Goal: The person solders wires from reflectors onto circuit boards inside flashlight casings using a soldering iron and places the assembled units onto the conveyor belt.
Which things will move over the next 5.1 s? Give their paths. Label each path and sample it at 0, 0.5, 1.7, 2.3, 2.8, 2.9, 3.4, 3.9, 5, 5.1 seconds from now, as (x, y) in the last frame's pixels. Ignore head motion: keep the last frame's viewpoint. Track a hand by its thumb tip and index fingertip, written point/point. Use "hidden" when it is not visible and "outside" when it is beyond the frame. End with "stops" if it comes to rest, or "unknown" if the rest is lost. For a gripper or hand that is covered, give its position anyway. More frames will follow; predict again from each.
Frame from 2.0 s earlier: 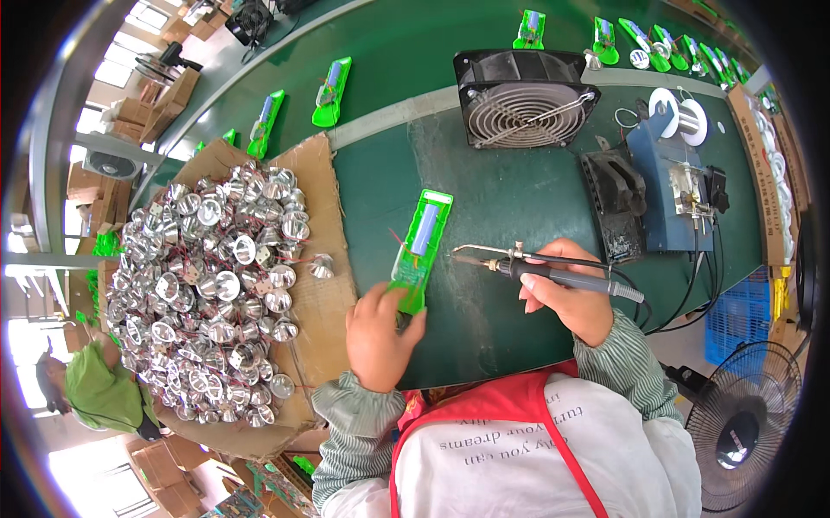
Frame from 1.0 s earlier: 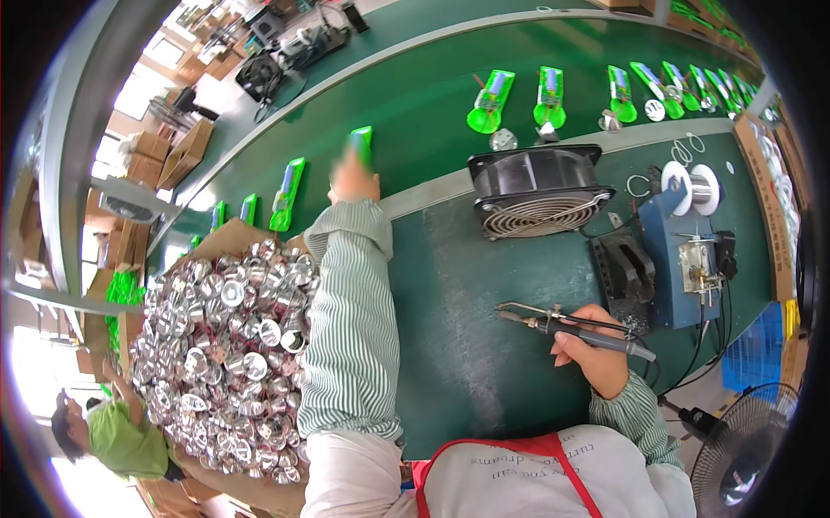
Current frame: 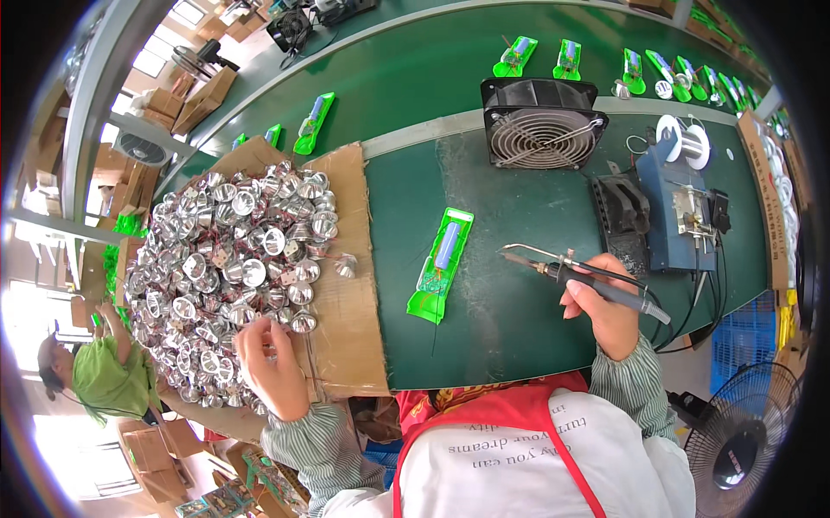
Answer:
soldering iron with solder feed tube: (584, 281) (577, 287) (519, 298) (530, 296) (522, 299) (520, 299) (512, 297) (533, 294) (588, 259) (590, 258)
silver reflector with wires: (345, 265) (345, 265) (407, 309) (406, 308) (399, 306) (405, 303) (406, 302) (406, 300) (525, 84) (525, 84)
left hand: (285, 328)/(272, 319) (325, 254)/(320, 249) (424, 304)/(418, 301) (423, 303)/(418, 300) (414, 298)/(409, 295) (419, 296)/(412, 294) (421, 296)/(416, 295) (420, 294)/(415, 293) (472, 89)/(469, 67) (457, 87)/(453, 64)
right hand: (575, 285)/(580, 276) (567, 291)/(572, 281) (499, 306)/(502, 297) (511, 304)/(513, 294) (501, 308)/(504, 299) (498, 306)/(500, 298) (491, 303)/(495, 296) (512, 301)/(514, 291) (566, 258)/(569, 251) (565, 256)/(568, 250)

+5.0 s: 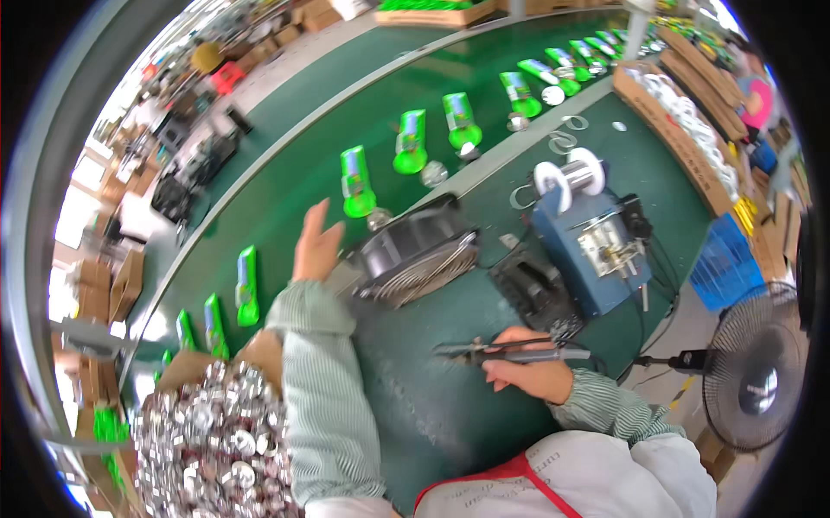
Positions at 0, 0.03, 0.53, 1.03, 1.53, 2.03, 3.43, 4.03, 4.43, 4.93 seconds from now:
soldering iron with solder feed tube: (512, 355) (514, 353) (493, 364) (504, 374) (509, 399) (489, 415) (475, 417) (476, 418) (469, 424) (458, 424)
green flashlight casing: (246, 285) (246, 285) (243, 285) (372, 399) (389, 420) stops
silver reflector with wires: hidden hidden hidden hidden hidden (348, 479) (378, 464) (377, 470) (364, 469) (376, 466)
left hand: (339, 229)/(327, 205) (325, 232)/(312, 208) (252, 312)/(225, 288) (390, 429)/(361, 408) (285, 438)/(281, 429) (336, 456)/(333, 453) (390, 450)/(386, 449) (369, 462)/(357, 449) (375, 453)/(372, 452) (387, 452)/(383, 451)
right hand: (490, 368)/(492, 357) (488, 367)/(490, 357) (474, 379)/(472, 371) (500, 384)/(501, 371) (500, 407)/(502, 397) (476, 429)/(476, 417) (461, 430)/(462, 418) (461, 433)/(460, 421) (452, 439)/(452, 426) (442, 438)/(443, 429)

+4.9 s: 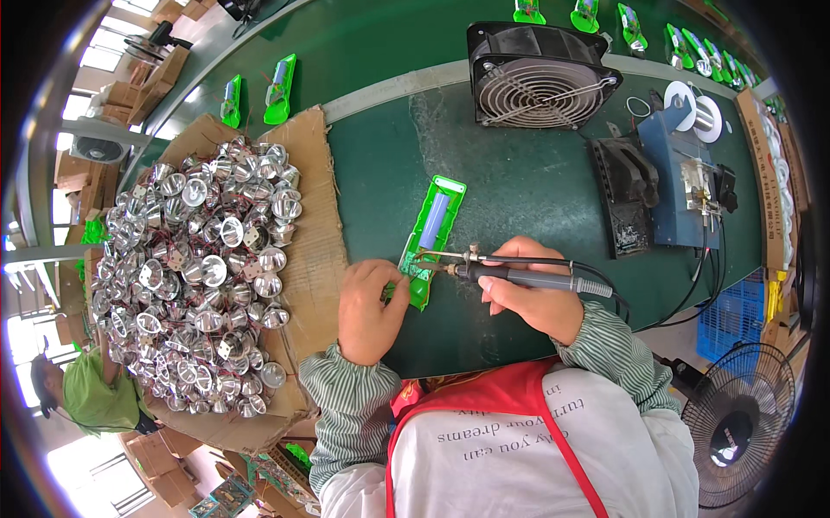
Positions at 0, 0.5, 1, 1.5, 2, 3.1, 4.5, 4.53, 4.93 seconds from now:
soldering iron with solder feed tube: (511, 276) (520, 273) (569, 252) (585, 242) (586, 227) (572, 264) (510, 274) stops
green flashlight casing: (429, 241) (429, 241) (428, 254) (381, 118) (492, 5) stops
silver reflector with wires: (388, 293) hidden hidden hidden (461, 46) stops
right hand: (487, 284)/(490, 275) (495, 282)/(498, 272) (556, 252)/(560, 243) (573, 241)/(577, 233) (577, 230)/(582, 221) (561, 269)/(564, 254) (488, 285)/(489, 274) (486, 284)/(487, 273) (479, 281)/(481, 271)

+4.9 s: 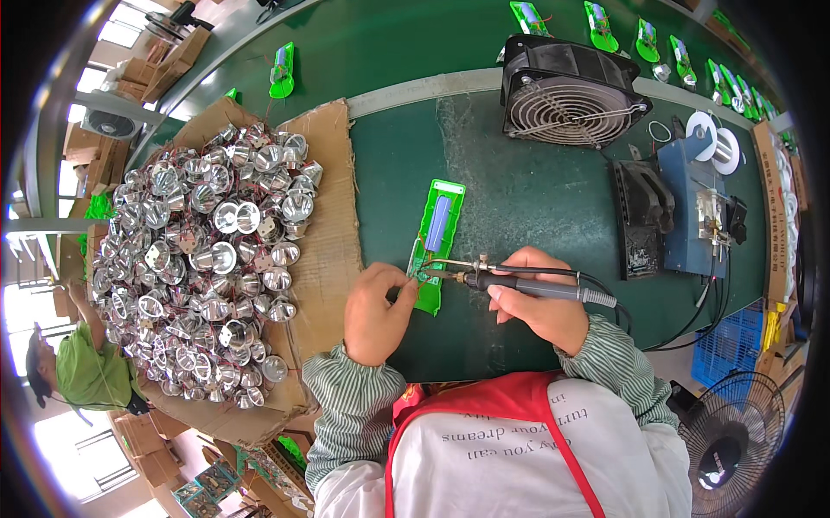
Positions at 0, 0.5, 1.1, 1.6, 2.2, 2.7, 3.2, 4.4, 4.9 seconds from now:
soldering iron with solder feed tube: (521, 285) (536, 285) (543, 292) (534, 292) (537, 292) (565, 279) (585, 267) (597, 253) (592, 272)
green flashlight casing: (434, 245) (434, 245) (434, 245) (434, 245) (434, 245) (434, 245) (427, 149) (560, 23) (560, 23)
green flashlight casing: (281, 70) (281, 70) (281, 70) (281, 70) (281, 70) (281, 70) (281, 70) (362, 69) (451, 250)
silver reflector with wires: (392, 295) (392, 294) (407, 322) (404, 305) (409, 305) (410, 305) (394, 211) (499, 49) (499, 49)
left hand: (411, 285)/(406, 286) (411, 285)/(405, 284) (404, 291)/(400, 282) (417, 292)/(412, 289) (423, 295)/(420, 290) (427, 300)/(418, 292) (420, 203)/(406, 176) (353, 103)/(342, 66) (439, 302)/(428, 257)
right hand: (496, 292)/(497, 282) (513, 291)/(516, 282) (521, 299)/(523, 286) (513, 301)/(516, 291) (514, 298)/(517, 289) (549, 284)/(552, 271) (570, 271)/(573, 259) (578, 256)/(580, 246) (582, 277)/(588, 268)

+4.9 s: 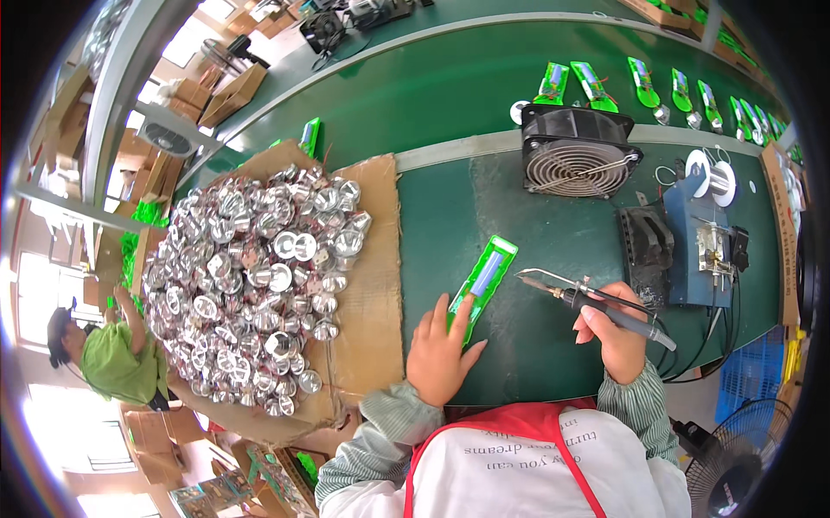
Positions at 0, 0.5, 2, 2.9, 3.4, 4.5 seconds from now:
soldering iron with solder feed tube: (597, 306) (592, 318) (555, 330) (558, 326) (567, 330) (554, 326)
silver reflector with wires: hidden hidden (441, 329) (442, 329) (417, 339) (438, 323)
left hand: (465, 333)/(458, 292) (304, 279)/(309, 264) (453, 323)/(451, 320) (453, 324)/(451, 321) (431, 342)/(428, 330) (445, 319)/(442, 315)
right hand: (588, 310)/(593, 303) (581, 321)/(586, 314) (535, 336)/(537, 327) (539, 330)/(542, 323) (548, 333)/(551, 324) (534, 330)/(537, 322)

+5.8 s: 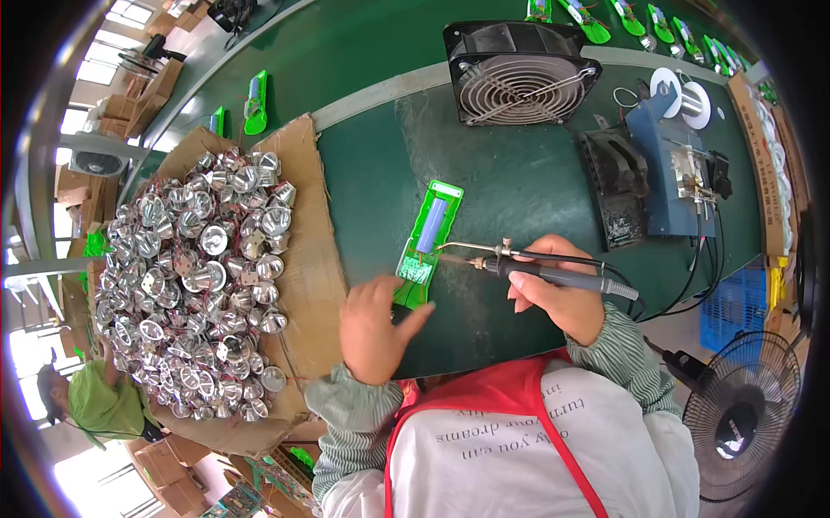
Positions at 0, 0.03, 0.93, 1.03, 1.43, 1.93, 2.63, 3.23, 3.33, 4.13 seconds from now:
soldering iron with solder feed tube: (537, 272) (539, 271) (578, 233) (573, 230) (561, 227) (578, 241) (567, 274) (564, 275) (560, 274) (523, 267)
green flashlight casing: (255, 102) (255, 102) (255, 102) (255, 102) (266, 99) (413, 185) (433, 228) stops
silver reflector with wires: hidden hidden hidden hidden hidden (322, 265) (357, 257) (355, 288) (372, 293) (384, 286)
left hand: (411, 299)/(401, 287) (414, 302)/(403, 289) (405, 43)/(395, 22) (321, 69)/(308, 48) (270, 121)/(247, 96) (409, 238)/(391, 184) (367, 285)/(370, 256) (365, 286)/(363, 276) (364, 290)/(362, 281) (405, 273)/(399, 270)
right hand: (518, 278)/(520, 263) (520, 276)/(522, 260) (559, 230)/(562, 222) (550, 228)/(552, 221) (537, 231)/(535, 225) (566, 246)/(570, 234) (557, 282)/(560, 266) (548, 284)/(551, 268) (543, 282)/(546, 265) (502, 274)/(504, 262)

